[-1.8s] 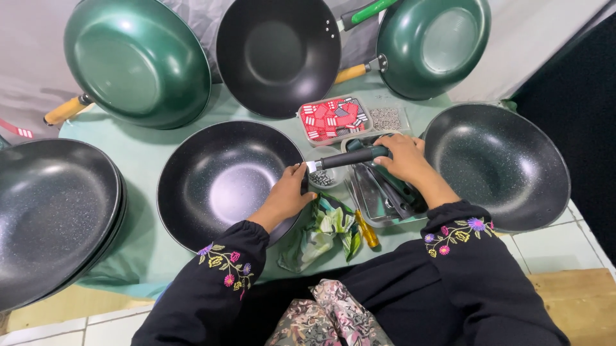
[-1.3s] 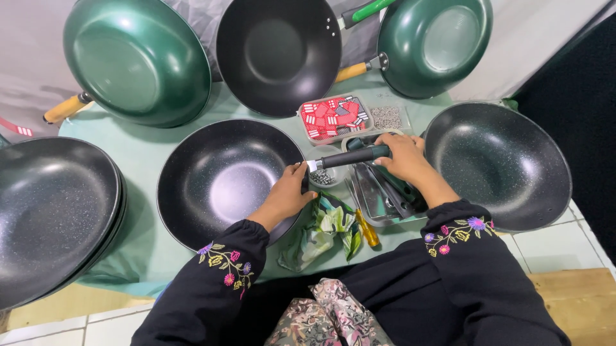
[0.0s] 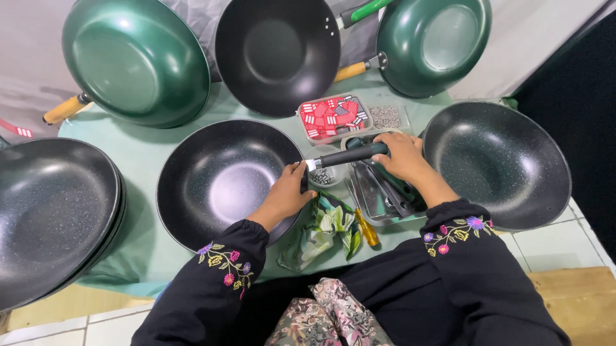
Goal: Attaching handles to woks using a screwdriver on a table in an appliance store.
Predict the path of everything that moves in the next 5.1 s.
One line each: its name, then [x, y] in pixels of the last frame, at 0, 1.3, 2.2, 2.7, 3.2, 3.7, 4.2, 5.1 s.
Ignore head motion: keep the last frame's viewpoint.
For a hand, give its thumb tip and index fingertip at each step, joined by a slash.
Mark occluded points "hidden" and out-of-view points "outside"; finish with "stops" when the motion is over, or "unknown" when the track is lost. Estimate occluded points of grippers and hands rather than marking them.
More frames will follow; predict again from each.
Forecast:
right hand: [375, 157]/[374, 142] [391, 147]/[388, 139] [396, 144]/[391, 141] [393, 146]/[394, 140] [393, 150]/[393, 139] [393, 140]/[390, 151] [392, 151]/[390, 139] [393, 149]/[389, 140]

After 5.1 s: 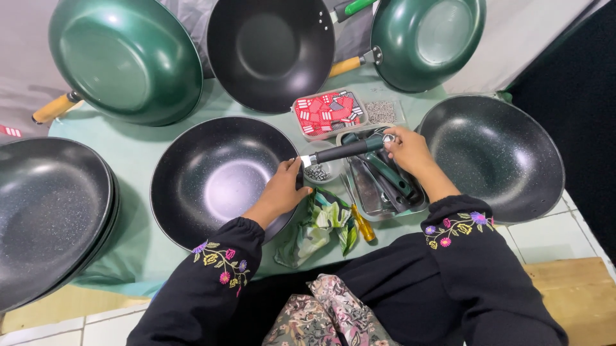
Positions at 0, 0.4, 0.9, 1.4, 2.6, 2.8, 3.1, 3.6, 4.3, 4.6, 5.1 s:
right hand: [389, 144]/[386, 135] [387, 138]/[387, 147] [387, 142]/[386, 135] [388, 142]/[384, 135] [387, 143]/[386, 135] [388, 145]/[386, 136] [387, 136]/[387, 149] [387, 137]/[387, 137] [388, 140]/[386, 145] [388, 141]/[387, 151] [389, 148]/[387, 131]

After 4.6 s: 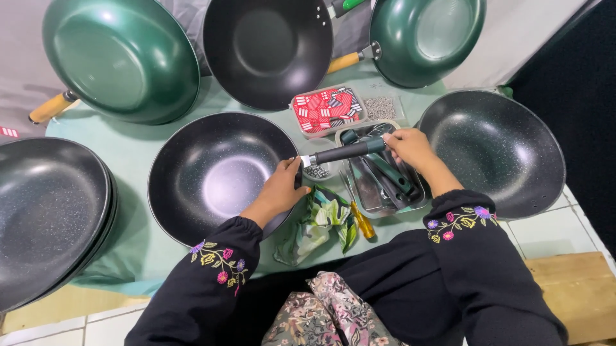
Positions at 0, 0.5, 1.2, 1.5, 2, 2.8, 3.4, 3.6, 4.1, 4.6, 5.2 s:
right hand: [387, 137]/[387, 147] [388, 144]/[387, 127] [387, 132]/[387, 140] [389, 139]/[385, 133] [388, 134]/[387, 136] [388, 136]/[387, 138] [388, 142]/[387, 132] stops

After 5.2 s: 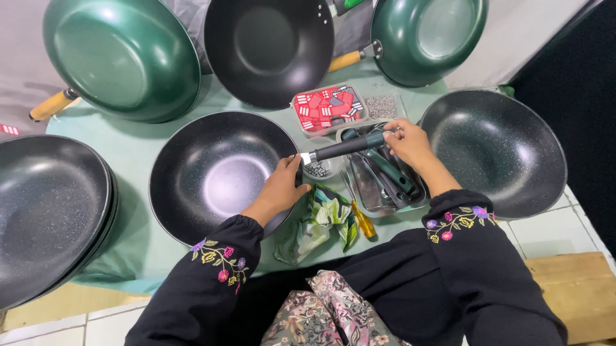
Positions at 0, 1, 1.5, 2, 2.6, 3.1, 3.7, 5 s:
right hand: [387, 137]/[385, 131] [388, 137]/[385, 131] [389, 145]/[387, 129] [387, 133]/[387, 144] [387, 143]/[384, 132] [389, 136]/[386, 138] [386, 137]/[384, 135] [391, 129]/[389, 129]

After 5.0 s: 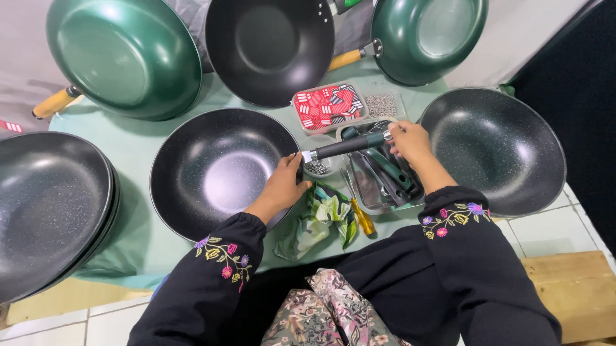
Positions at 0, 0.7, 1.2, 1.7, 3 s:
left hand: [308, 181]/[298, 155] [309, 171]/[305, 152] [325, 150]/[325, 136] [371, 88]/[372, 79] [375, 84]/[378, 79]
right hand: [391, 127]/[390, 128] [377, 124]/[374, 116] [336, 141]/[335, 138] [378, 76]/[377, 77] [386, 67]/[384, 67]

